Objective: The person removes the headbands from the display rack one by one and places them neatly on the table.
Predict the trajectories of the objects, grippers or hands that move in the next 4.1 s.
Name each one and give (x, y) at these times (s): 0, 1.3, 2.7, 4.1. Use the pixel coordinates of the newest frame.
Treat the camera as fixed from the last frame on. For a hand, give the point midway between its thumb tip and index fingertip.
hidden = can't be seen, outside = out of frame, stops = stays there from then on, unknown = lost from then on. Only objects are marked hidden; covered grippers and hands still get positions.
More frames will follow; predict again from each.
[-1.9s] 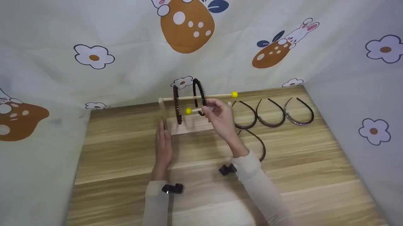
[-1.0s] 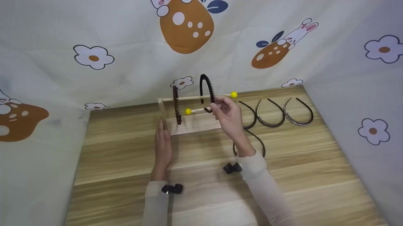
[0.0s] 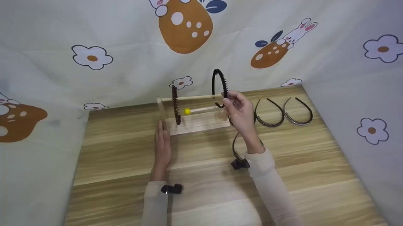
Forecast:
black toothed headband: (220, 89) (234, 85) (247, 92) (257, 114)
right hand: (220, 99) (234, 97) (246, 106) (264, 124)

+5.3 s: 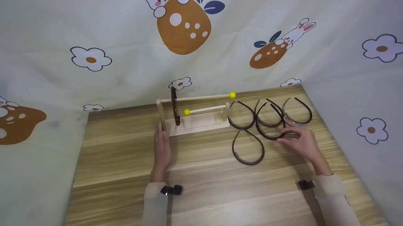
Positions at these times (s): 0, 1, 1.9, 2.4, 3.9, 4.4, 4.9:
black toothed headband: (270, 122) (281, 138) (283, 146) stops
right hand: (276, 139) (289, 154) (292, 161) (290, 161) (262, 133) (241, 131) (218, 129)

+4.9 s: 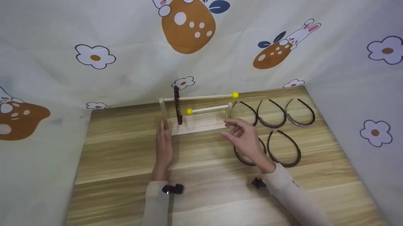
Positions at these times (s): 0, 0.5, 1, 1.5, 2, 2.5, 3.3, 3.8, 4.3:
reddish-brown toothed headband: (178, 105) (178, 105) (178, 105) (178, 104) (178, 105) (178, 105) (178, 101) (181, 99) (188, 96)
right hand: (220, 129) (199, 127) (181, 121) (176, 119) (175, 119) (176, 119) (178, 116) (181, 114) (188, 110)

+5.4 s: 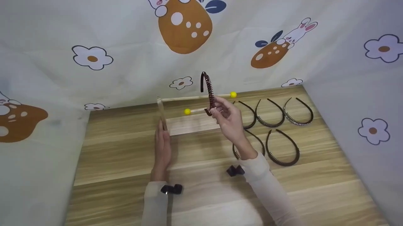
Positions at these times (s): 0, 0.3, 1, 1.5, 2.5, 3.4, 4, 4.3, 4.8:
reddish-brown toothed headband: (208, 94) (212, 92) (229, 88) (237, 86) (256, 100) (269, 115) (288, 128) (295, 132) (314, 137)
right hand: (208, 106) (214, 104) (231, 99) (241, 98) (253, 114) (275, 131) (297, 143) (304, 149) (323, 155)

